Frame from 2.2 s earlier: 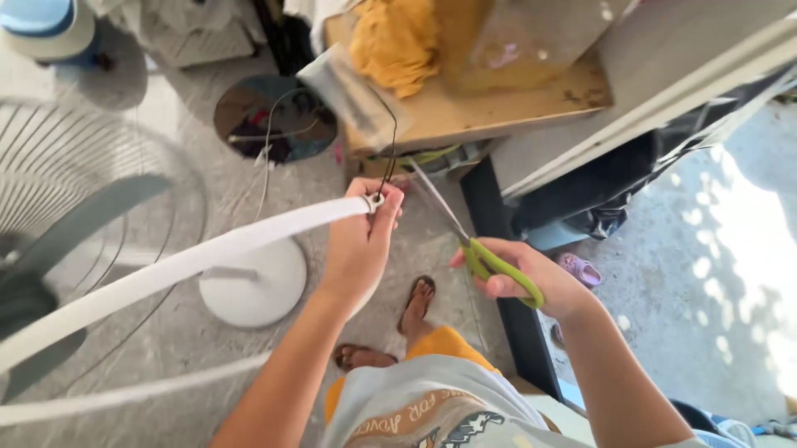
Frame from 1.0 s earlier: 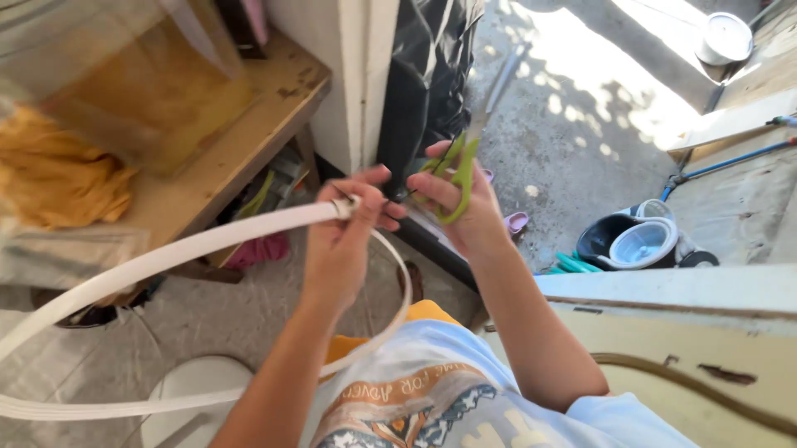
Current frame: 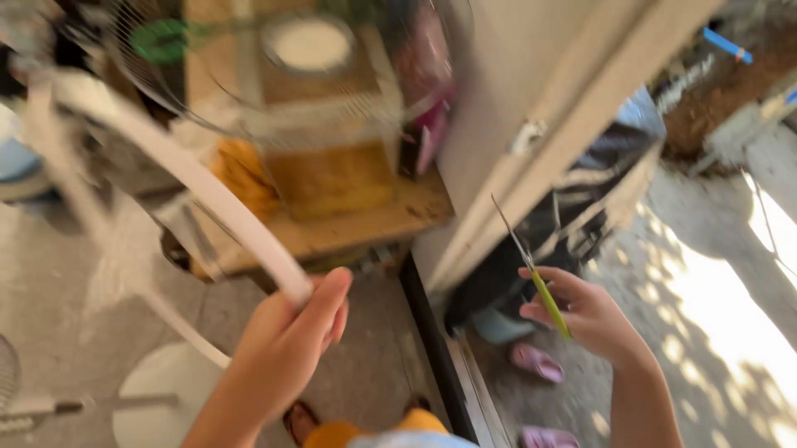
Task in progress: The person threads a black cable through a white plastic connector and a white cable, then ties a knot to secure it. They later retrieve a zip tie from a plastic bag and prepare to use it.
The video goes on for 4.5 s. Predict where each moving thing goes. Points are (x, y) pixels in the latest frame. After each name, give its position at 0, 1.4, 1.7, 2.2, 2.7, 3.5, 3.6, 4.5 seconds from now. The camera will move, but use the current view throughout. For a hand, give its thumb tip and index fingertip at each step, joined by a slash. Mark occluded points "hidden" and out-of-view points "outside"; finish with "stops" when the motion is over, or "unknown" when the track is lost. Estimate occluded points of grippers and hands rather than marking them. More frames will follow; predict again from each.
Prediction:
white plastic fan rim band: (205, 189) (106, 152) stops
green-handled scissors: (536, 274) (196, 264) (202, 224) (119, 186) (135, 192) (81, 204) stops
clear plastic bag of zip ties: (212, 236) (212, 236) (212, 236) (212, 236) (153, 257) outside outside (56, 248)
left hand: (339, 278)/(326, 335) (59, 249)/(53, 254) (180, 228)/(153, 250) (208, 212)/(198, 212) (197, 254)/(200, 255) (84, 245)/(82, 245) (89, 245)/(94, 239) (140, 253)/(146, 250)
right hand: (526, 312)/(524, 272) (267, 289)/(263, 255) (268, 253)/(268, 227) (217, 238)/(220, 219) (204, 245)/(193, 230) (181, 259)/(192, 254) (185, 254)/(195, 247) (178, 247)/(176, 238)

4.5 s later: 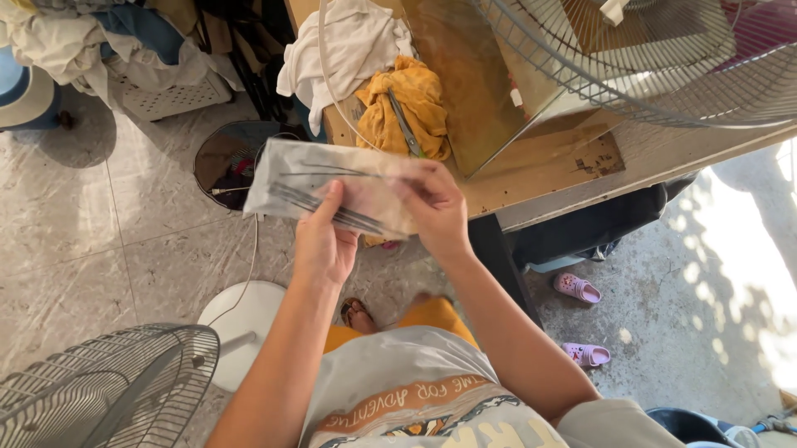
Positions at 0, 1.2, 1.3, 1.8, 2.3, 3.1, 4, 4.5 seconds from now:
clear plastic bag of zip ties: (334, 189) (312, 191) (314, 191) (322, 189) (352, 199) (348, 175) stops
black zip tie: hidden (423, 187) (420, 185) (476, 181) (543, 176) (462, 225) (415, 189) (414, 199)
black zip tie: hidden hidden hidden hidden hidden (380, 200) (385, 183) (379, 295)
left hand: (337, 186)/(340, 182) (305, 190)/(314, 187) (307, 189)/(316, 187) (326, 185)/(328, 183) (354, 196)/(348, 198) (361, 167)/(392, 177) (372, 195)/(378, 189) (375, 198)/(385, 198)
right hand: (394, 187)/(392, 176) (389, 191)/(388, 183) (390, 193)/(389, 186) (374, 196)/(369, 186) (510, 162)/(514, 161) (431, 219)/(434, 214) (432, 205)/(414, 188) (434, 211)/(434, 201)

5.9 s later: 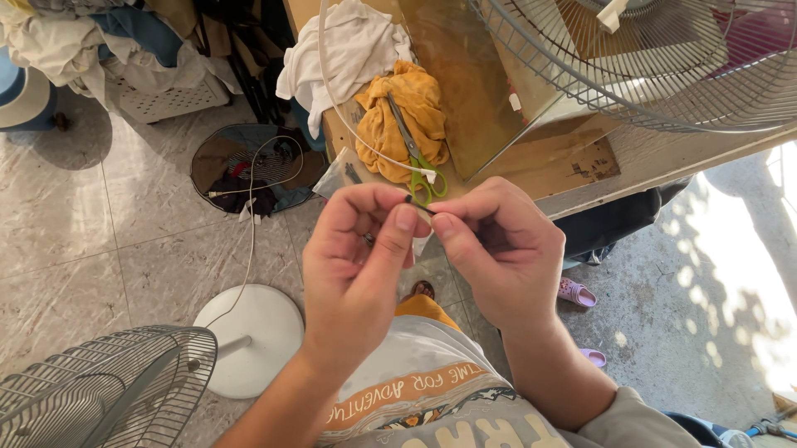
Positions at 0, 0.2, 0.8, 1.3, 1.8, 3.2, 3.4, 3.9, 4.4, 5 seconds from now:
black zip tie: (426, 209) (427, 209) (430, 207) (430, 210) (432, 210) (433, 209) (433, 219) (431, 221) (431, 223) (445, 235)
black zip tie: (371, 239) (368, 239) (369, 238) (373, 241) (374, 240) (373, 222) (369, 223) (359, 223) (377, 227) (370, 231)
left hand: (403, 217)/(401, 203) (399, 216)/(400, 201) (401, 216)/(401, 201) (414, 226)/(415, 210) (411, 228)/(412, 210) (388, 223)/(387, 206) (396, 230)/(386, 210) (398, 230)/(385, 218) (416, 233)/(407, 224) (411, 225)/(412, 217)
right hand: (445, 220)/(443, 211) (447, 220)/(446, 211) (452, 216)/(450, 208) (445, 215)/(443, 209) (445, 224)/(444, 205) (460, 218)/(457, 213) (462, 225)/(459, 225) (457, 223)/(454, 226) (451, 223)/(448, 226) (414, 197)/(406, 190)

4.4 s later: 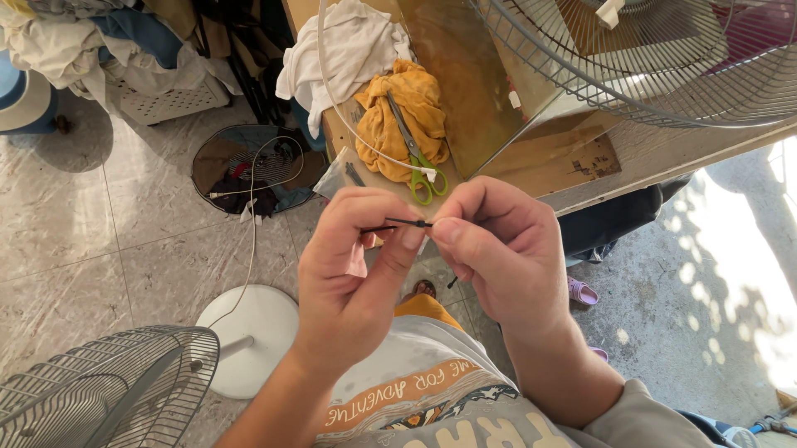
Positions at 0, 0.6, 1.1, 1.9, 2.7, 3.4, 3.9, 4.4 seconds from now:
white plastic fan rim band: (321, 52) (321, 52) (321, 52) (321, 52) (321, 52) (321, 52) (321, 52) (324, 15)
black zip tie: (431, 225) (445, 237) (441, 232) (476, 232) (580, 240) (701, 147) (730, 21) outside
black zip tie: (377, 229) (371, 233) (368, 223) hidden (561, 251) (551, 175) (617, 55) outside
left hand: (416, 235)/(407, 226) (411, 227)/(412, 220) (410, 223)/(409, 219) (437, 210)/(435, 209) (548, 263)/(543, 277) (490, 210)/(485, 213) (445, 147)/(451, 154) (416, 200)/(434, 179)
right hand: (450, 225)/(447, 228) (413, 199)/(405, 192) (391, 165)/(388, 171) (420, 144)/(420, 145) (617, 240)/(604, 244) outside outside outside

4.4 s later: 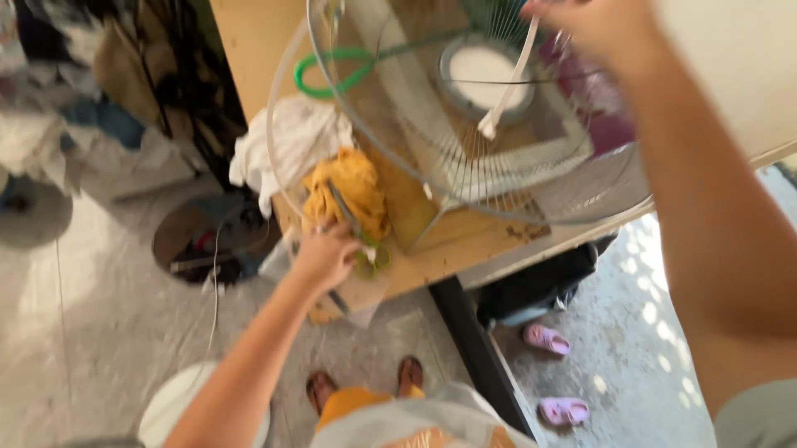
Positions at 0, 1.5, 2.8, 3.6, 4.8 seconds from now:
white plastic fan rim band: (274, 100) outside outside outside outside
black zip tie: (560, 56) outside hidden outside outside
black zip tie: (511, 82) outside outside hidden outside
left hand: (347, 259)/(364, 240) outside outside outside outside
right hand: (533, 10)/(550, 12) outside outside outside outside

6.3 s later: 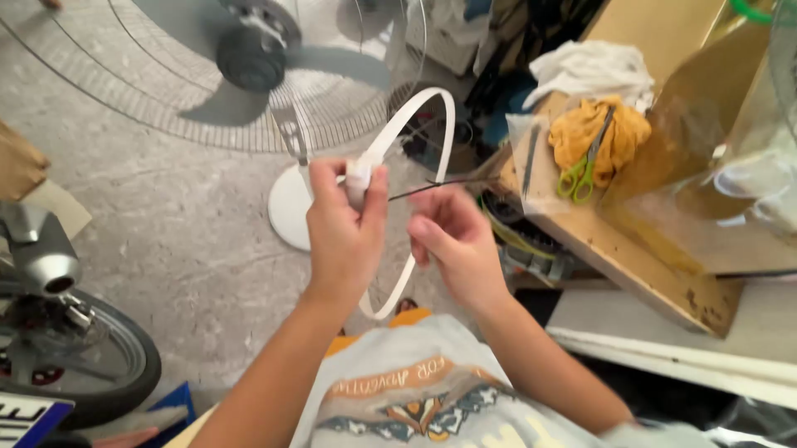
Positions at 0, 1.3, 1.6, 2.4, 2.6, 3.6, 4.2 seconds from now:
white plastic fan rim band: (442, 106) (432, 272) (433, 279) (444, 271) (430, 271) (387, 271) (364, 271)
black zip tie: (473, 182) (673, 79) (610, 166) (612, 184) (667, 80) (566, 96) hidden
black zip tie: (405, 194) (500, 188) (482, 197) (461, 224) (488, 207) (398, 229) (358, 243)
left hand: (381, 173)/(355, 173) (370, 238)/(368, 201) (381, 244)/(378, 210) (376, 266)/(368, 232) (354, 266)/(345, 235) (311, 275)/(301, 239) (316, 274)/(318, 234)
right hand: (417, 216)/(412, 203) (572, 179)/(563, 178) (564, 182)/(556, 181) (543, 231)/(540, 220) (566, 225)/(561, 209) (506, 225)/(497, 219) (445, 232)/(432, 229)

